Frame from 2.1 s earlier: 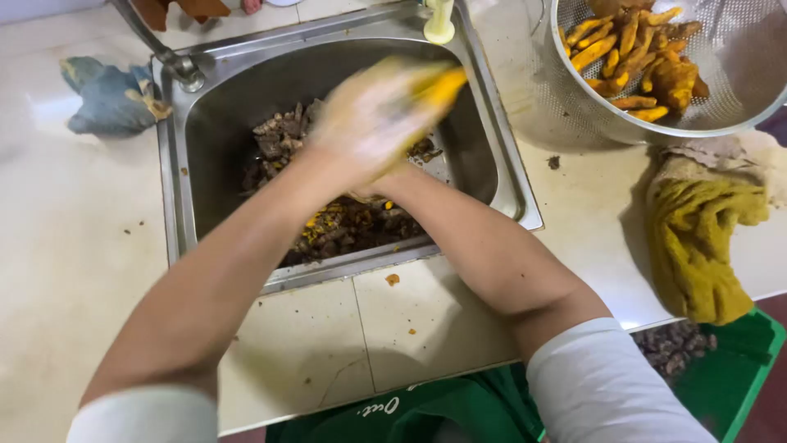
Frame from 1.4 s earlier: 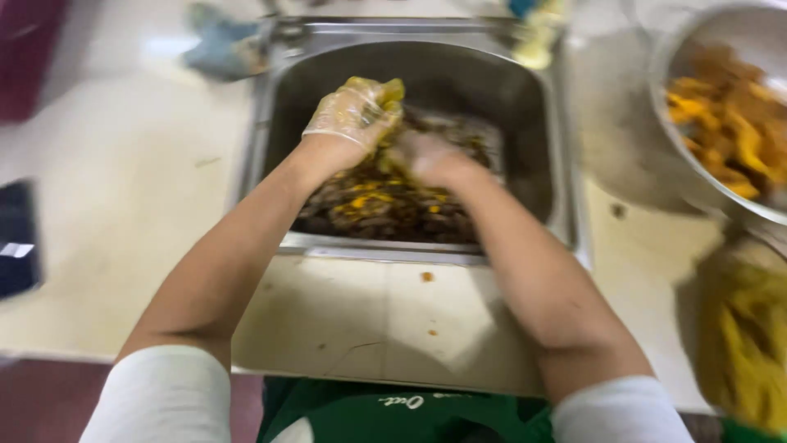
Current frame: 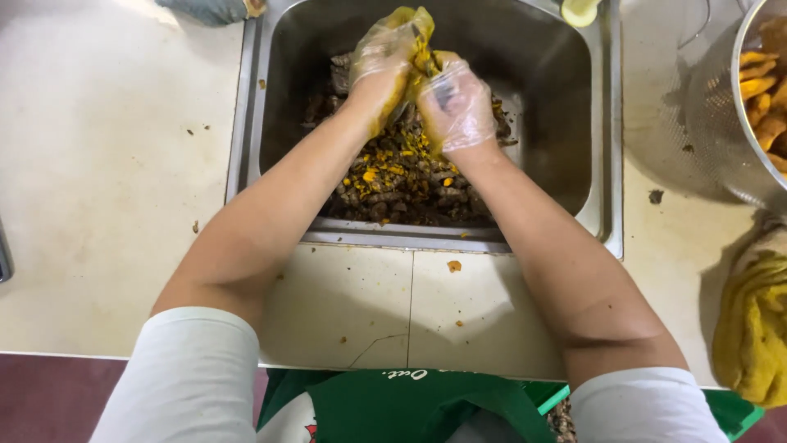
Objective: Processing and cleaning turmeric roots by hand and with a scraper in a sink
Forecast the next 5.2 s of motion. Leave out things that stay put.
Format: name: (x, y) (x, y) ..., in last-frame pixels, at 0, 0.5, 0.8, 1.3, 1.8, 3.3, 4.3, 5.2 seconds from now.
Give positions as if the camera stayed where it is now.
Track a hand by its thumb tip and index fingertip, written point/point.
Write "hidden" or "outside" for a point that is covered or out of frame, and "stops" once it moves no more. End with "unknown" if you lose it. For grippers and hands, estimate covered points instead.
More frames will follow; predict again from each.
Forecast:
small paring knife: (435, 84) (393, 102) (471, 137) (460, 101) (438, 86) (419, 92) (449, 78) (413, 98)
long knobby turmeric root: hidden hidden hidden hidden (394, 59) (396, 69) (417, 88) (390, 77)
left hand: (425, 24)/(418, 14) (403, 19)/(379, 32) (361, 67)/(369, 58) (353, 85)/(363, 75) (361, 79)/(362, 68) (375, 96)/(382, 73) (400, 127)/(413, 88) (388, 114)/(393, 74)
right hand: (420, 86)/(421, 64) (397, 96)/(404, 97) (458, 61)/(450, 57) (441, 83)/(445, 72) (433, 73)/(419, 88) (413, 79)/(442, 40) (446, 58)/(443, 44) (403, 98)/(417, 77)

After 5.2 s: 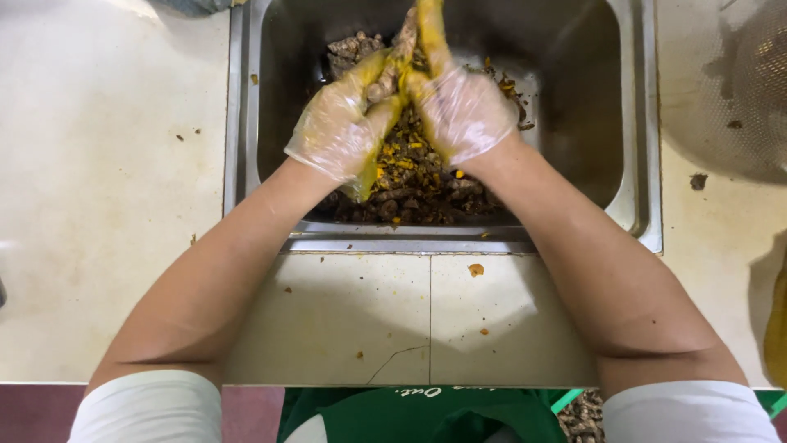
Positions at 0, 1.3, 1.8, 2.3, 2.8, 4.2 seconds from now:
small paring knife: (421, 84) (461, 45) (402, 94) (403, 92) (434, 71) (469, 41)
long knobby turmeric root: (395, 62) (435, 109) (391, 56) (396, 54) (402, 71) (424, 87)
left hand: (395, 103)/(398, 57) (421, 130)/(436, 110) (383, 96)/(389, 86) (376, 110)/(394, 95) (390, 87)/(384, 99) (416, 118)/(415, 81)
right hand: (409, 83)/(423, 59) (446, 13)/(444, 42) (419, 93)/(410, 26) (412, 95)/(419, 40) (420, 64)/(425, 43) (479, 8)/outside

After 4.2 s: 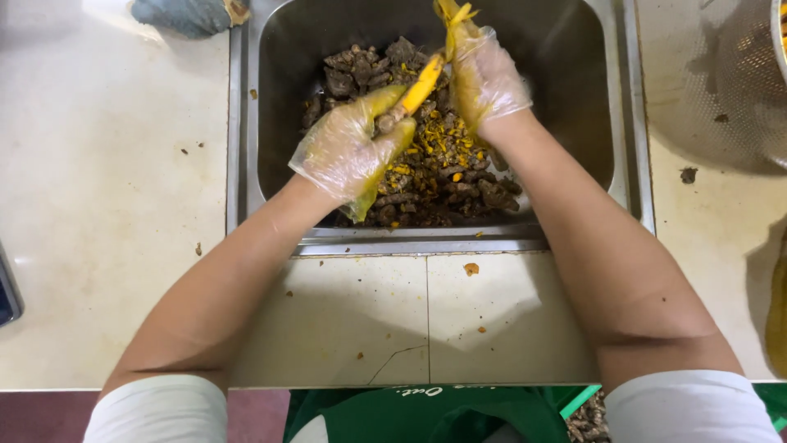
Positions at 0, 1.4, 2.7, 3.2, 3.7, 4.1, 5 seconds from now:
small paring knife: (457, 49) (443, 53) (437, 55) (435, 54) (422, 79) (427, 69) (436, 63)
long knobby turmeric root: (413, 95) (416, 102) (398, 85) (396, 102) (370, 77) (386, 83) (392, 87)
left hand: (407, 125)/(405, 89) (404, 131)/(407, 90) (389, 106)/(398, 93) (381, 116)/(382, 108) (363, 73)/(371, 77) (379, 81)/(389, 63) (391, 101)/(397, 77)
right hand: (464, 19)/(450, 4) (447, 39)/(425, 40) (438, 50)/(428, 42) (431, 50)/(419, 71) (419, 68)/(422, 20) (419, 60)/(432, 26) (428, 47)/(426, 18)

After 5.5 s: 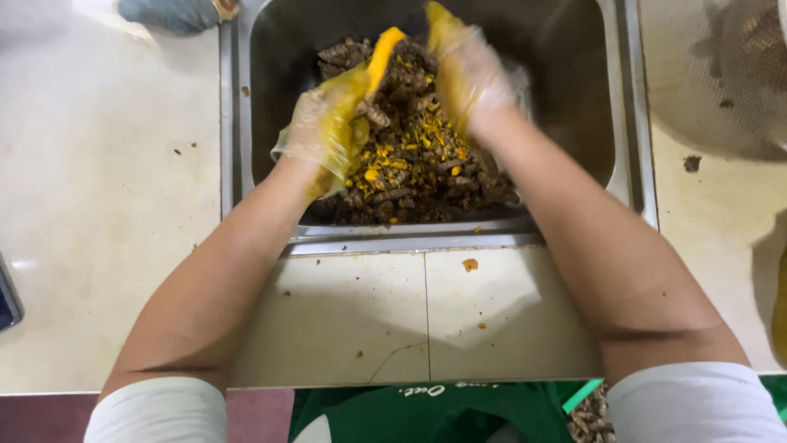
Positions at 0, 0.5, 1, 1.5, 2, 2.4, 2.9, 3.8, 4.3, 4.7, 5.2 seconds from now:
small paring knife: (443, 62) (393, 86) (387, 85) (380, 93) (383, 96) (385, 90) (445, 42) (410, 73) (407, 68) (419, 59) (418, 60)
long knobby turmeric root: (375, 74) (367, 67) (361, 62) (363, 69) (362, 89) (356, 91) (414, 103) (384, 88) (393, 90) (378, 87) (387, 83)
left hand: (366, 73)/(375, 76) (354, 69)/(361, 92) (347, 65)/(363, 84) (341, 56)/(358, 59) (346, 69)/(360, 91) (346, 61)/(377, 69) (391, 97)/(412, 112) (366, 82)/(371, 81) (381, 85)/(389, 71) (365, 78)/(374, 81) (371, 79)/(380, 57)
right hand: (433, 8)/(426, 14) (395, 78)/(404, 33) (386, 80)/(398, 12) (385, 94)/(401, 31) (368, 89)/(366, 42) (369, 62)/(400, 87) (433, 8)/(429, 41) (395, 55)/outside (398, 63)/(418, 34) (413, 33)/(412, 5) (416, 44)/outside

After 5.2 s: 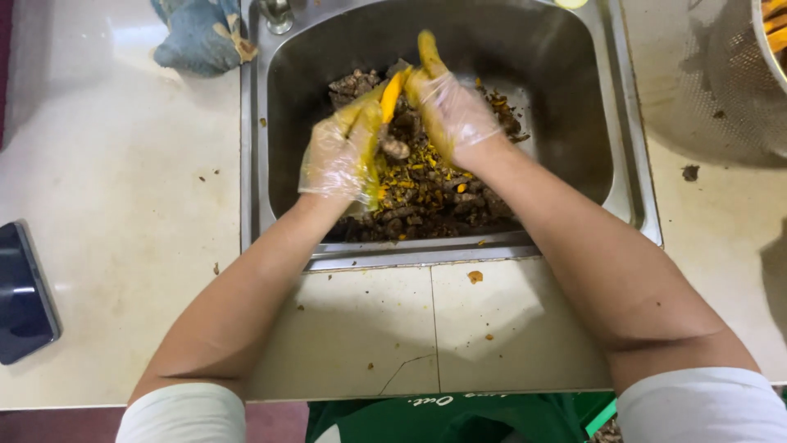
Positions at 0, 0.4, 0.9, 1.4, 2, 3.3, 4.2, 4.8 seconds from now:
small paring knife: (418, 89) (399, 109) (401, 99) (426, 72) (403, 99) (420, 68) (429, 108) (381, 126)
long knobby turmeric root: (389, 111) (372, 99) (376, 112) (375, 106) (374, 109) (383, 112) (380, 112) (367, 101)
left hand: (374, 108)/(382, 88) (364, 95)/(376, 99) (365, 104)/(382, 106) (360, 106)/(379, 116) (361, 105)/(374, 98) (370, 109)/(380, 104) (337, 78)/(402, 107) (328, 80)/(376, 95)
right hand: (415, 75)/(422, 34) (392, 96)/(413, 32) (396, 95)/(421, 36) (437, 56)/(433, 21) (397, 91)/(416, 29) (416, 71)/(414, 86) (416, 67)/(400, 67) (373, 118)/(409, 56)

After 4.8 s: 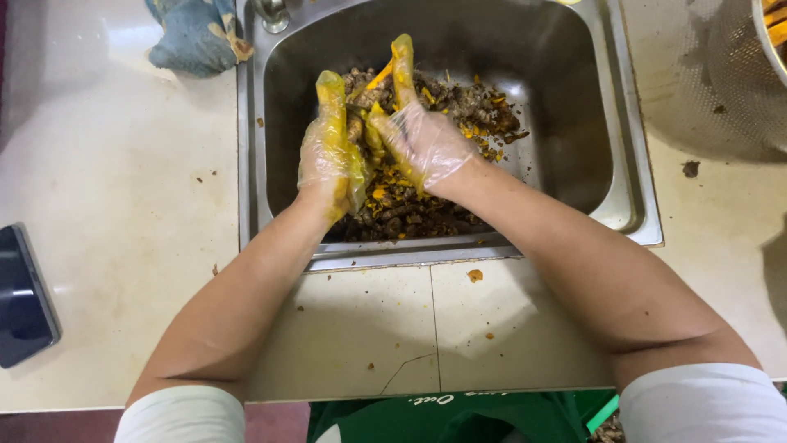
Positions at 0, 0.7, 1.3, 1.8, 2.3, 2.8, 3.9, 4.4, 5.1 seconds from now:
small paring knife: (379, 123) (397, 113) (432, 76) (391, 113) (426, 79) (415, 64) (410, 83) (410, 77) (410, 66)
long knobby turmeric root: (364, 98) (375, 96) (381, 97) (371, 100) (376, 105) (382, 107) (373, 109) stops
left hand: (325, 78)/(373, 93) (329, 80)/(376, 113) (337, 82)/(376, 118) (328, 83)/(367, 106) (334, 83)/(377, 111) (334, 88)/(380, 117) (340, 88)/(375, 122) (335, 84)/(360, 112) (335, 83)/(375, 120)
right hand: (371, 115)/(407, 52) (392, 83)/(418, 32) (436, 57)/(439, 56) (379, 110)/(402, 37) (417, 65)/(439, 12) (414, 67)/(420, 73) (403, 76)/(401, 59) (409, 74)/(402, 63) (415, 75)/(402, 68)

